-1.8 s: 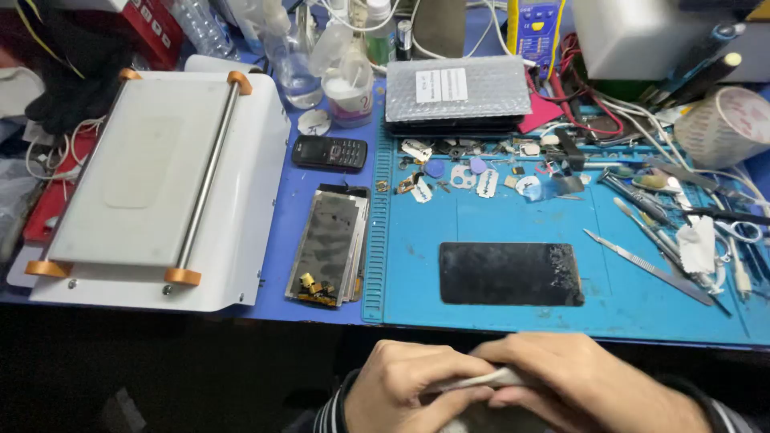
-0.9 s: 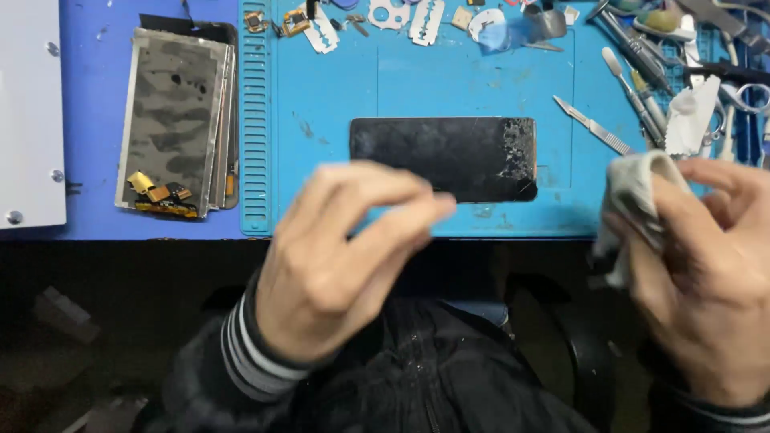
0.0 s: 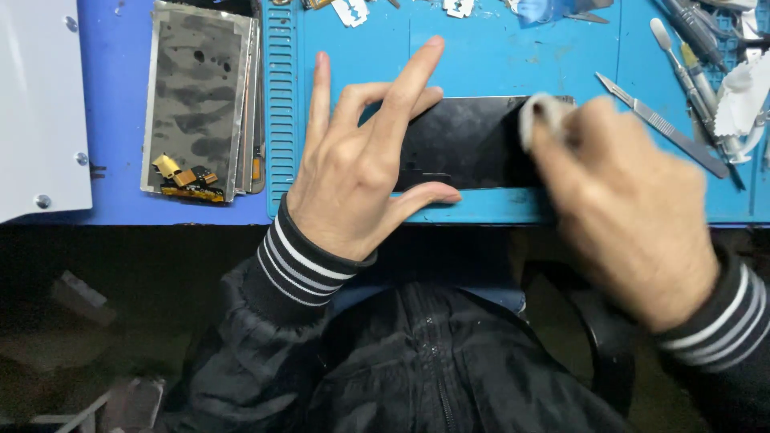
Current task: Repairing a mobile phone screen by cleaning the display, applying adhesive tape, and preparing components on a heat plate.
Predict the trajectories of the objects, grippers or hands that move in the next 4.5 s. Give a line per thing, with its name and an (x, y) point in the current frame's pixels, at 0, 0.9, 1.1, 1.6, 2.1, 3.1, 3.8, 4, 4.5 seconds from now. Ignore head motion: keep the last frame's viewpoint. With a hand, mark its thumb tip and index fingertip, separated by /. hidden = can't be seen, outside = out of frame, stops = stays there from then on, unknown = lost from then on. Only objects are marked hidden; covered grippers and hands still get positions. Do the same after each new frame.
white cleaning cloth: (545, 118) (513, 196) (506, 186) (483, 117) (443, 156) (509, 143) (541, 194) (464, 180) (563, 180)
cracked black phone screen: (481, 142) (483, 145) (480, 143) (464, 150) (484, 150) (478, 142) (483, 139) (484, 142) (487, 144)
left hand: (453, 202)/(426, 49) (450, 204)/(428, 48) (446, 203)/(429, 47) (430, 218)/(387, 49) (404, 204)/(348, 60) (426, 196)/(377, 71) (427, 200)/(390, 72) (429, 204)/(397, 82) (433, 201)/(395, 80)
right hand: (565, 145)/(544, 100) (520, 235)/(487, 197) (507, 218)/(482, 184) (507, 139)/(466, 99) (424, 204)/(384, 166) (535, 154)/(506, 123) (567, 214)/(545, 182) (482, 218)/(470, 187) (605, 201)/(587, 172)

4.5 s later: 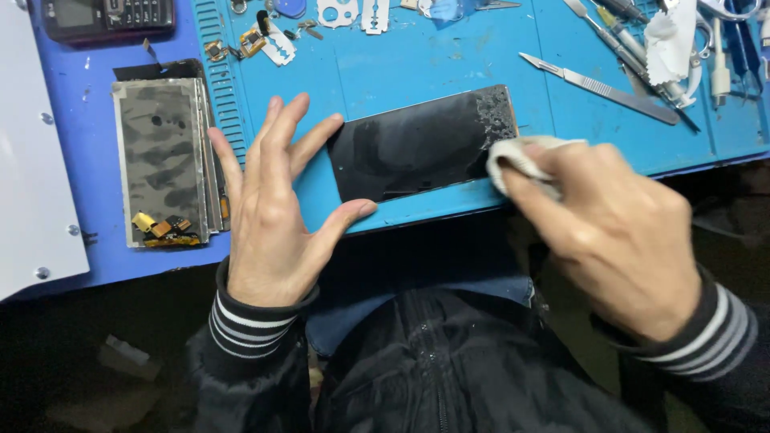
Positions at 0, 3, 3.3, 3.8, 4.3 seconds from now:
white cleaning cloth: (525, 162) (636, 11) stops
roll of clear tape: hidden outside outside outside (473, 174)
cracked black phone screen: (423, 144) (389, 170) stops
left hand: (376, 205)/(307, 106) (271, 133)/(285, 200) (459, 228)/(445, 240) (364, 225)/(359, 216) (483, 248)/(455, 70)
right hand: (531, 176)/(508, 153) outside outside outside (497, 248)/(482, 231)

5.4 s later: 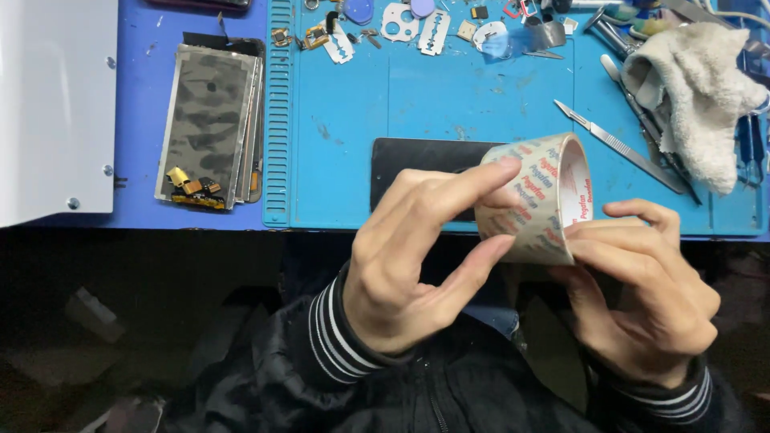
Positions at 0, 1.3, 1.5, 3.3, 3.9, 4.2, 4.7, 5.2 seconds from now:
roll of clear tape: (535, 200) (583, 255) (573, 253) (667, 217) (671, 233) (647, 211) (639, 218) (637, 215)
left hand: (510, 242)/(505, 165) (420, 233)/(413, 224) (386, 217)/(379, 208) (353, 186)/(299, 162) (351, 180)/(295, 155) (352, 177)/(298, 152) stops
right hand: (553, 262)/(566, 247) (533, 317)/(558, 255) (533, 326)/(569, 228) (653, 262)/(588, 237) (685, 238)/(663, 212) (641, 237)/(616, 184) (615, 247)/(577, 207) (604, 247)/(560, 206)

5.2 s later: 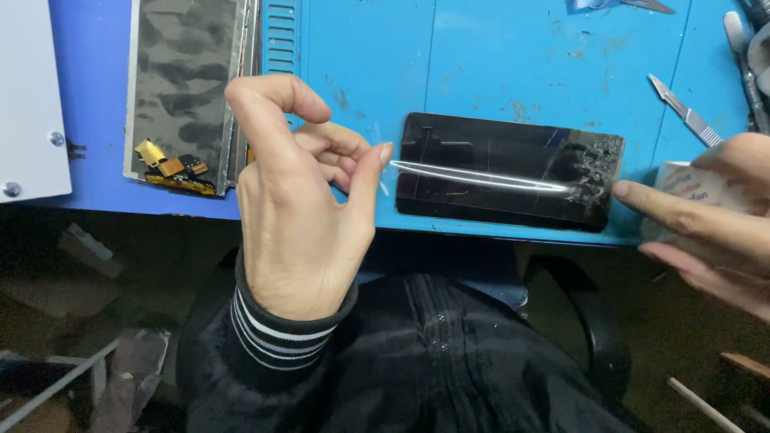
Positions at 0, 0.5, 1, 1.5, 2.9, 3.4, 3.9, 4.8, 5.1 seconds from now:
roll of clear tape: (700, 202) (694, 195) (688, 193) (684, 190) (671, 177) (674, 173) (682, 175) (681, 181) (686, 183)
left hand: (374, 154)/(307, 110) (375, 155)/(307, 108) (376, 158)/(309, 112) (375, 155)/(306, 113) (370, 149)/(280, 48) (372, 142)/(279, 35) (452, 170)/(396, 123) (504, 286)/(471, 135) (607, 300)/(577, 152)
right hand: (660, 241)/(620, 190) (682, 210)/(651, 195) (684, 236)/(630, 228) (663, 218)/(643, 210) (684, 179)/(624, 180) (668, 185)/(611, 169) (671, 186)/(643, 191) (685, 183)/(634, 175) (680, 195)/(597, 167)

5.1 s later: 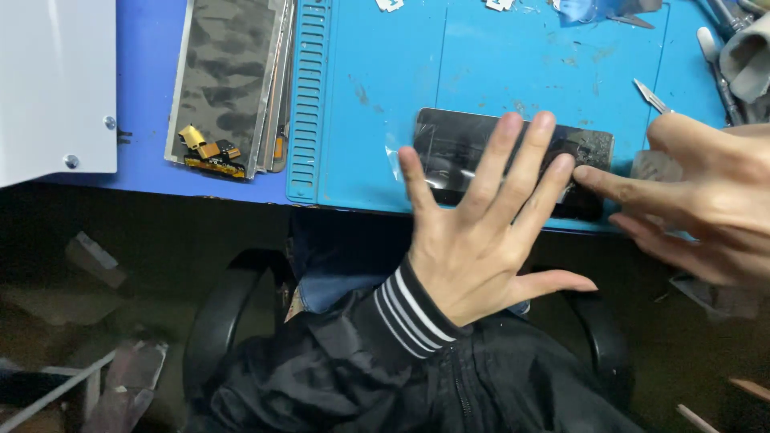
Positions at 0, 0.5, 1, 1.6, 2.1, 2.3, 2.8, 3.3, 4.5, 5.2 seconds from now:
roll of clear tape: (663, 178) (659, 177) (665, 181) (661, 181) (654, 182) (658, 179) (653, 178) (653, 180) (706, 194) (713, 188)
left hand: (596, 279)/(563, 144) (571, 266)/(514, 126) (518, 238)/(438, 103) (588, 278)/(544, 134) (609, 298)/(544, 150) (559, 286)/(505, 156) (569, 304)/(523, 161) (455, 270)/(387, 171) (620, 301)/(581, 165) (625, 296)/(608, 157)
right hand: (658, 190)/(583, 166) (665, 178)/(594, 159) (667, 184)/(604, 163) (646, 201)/(583, 168) (638, 203)/(581, 169) (653, 198)/(589, 173) (658, 183)/(630, 184) (664, 179)/(609, 173) (663, 260)/(664, 86) (699, 228)/(665, 112)

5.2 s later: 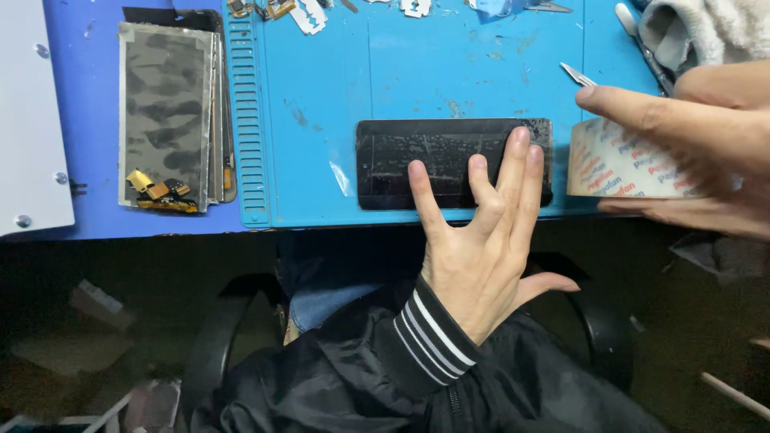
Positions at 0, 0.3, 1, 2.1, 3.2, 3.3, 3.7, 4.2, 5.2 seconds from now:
roll of clear tape: (641, 160) (663, 158) (661, 157) (664, 173) (666, 178) (676, 176) (705, 146) stops
metal scalpel: (580, 79) (580, 79) (580, 79) (580, 79) (580, 79) (580, 79) (580, 79) (580, 79) (693, 80)
left hand: (582, 276)/(534, 145) (589, 280)/(534, 145) (606, 282)/(561, 142) (589, 275)/(544, 123) (619, 323)/(550, 156) (609, 318)/(533, 155) (580, 303)/(546, 166) (642, 301)/(671, 183) (620, 294)/(670, 189)
right hand: (639, 200)/(583, 94) (643, 212)/(618, 94) (667, 200)/(612, 88) (656, 216)/(611, 103) (648, 214)/(607, 105) (657, 211)/(615, 101) (665, 224)/(641, 91) (726, 54)/(719, 40) (683, 58)/(690, 35)

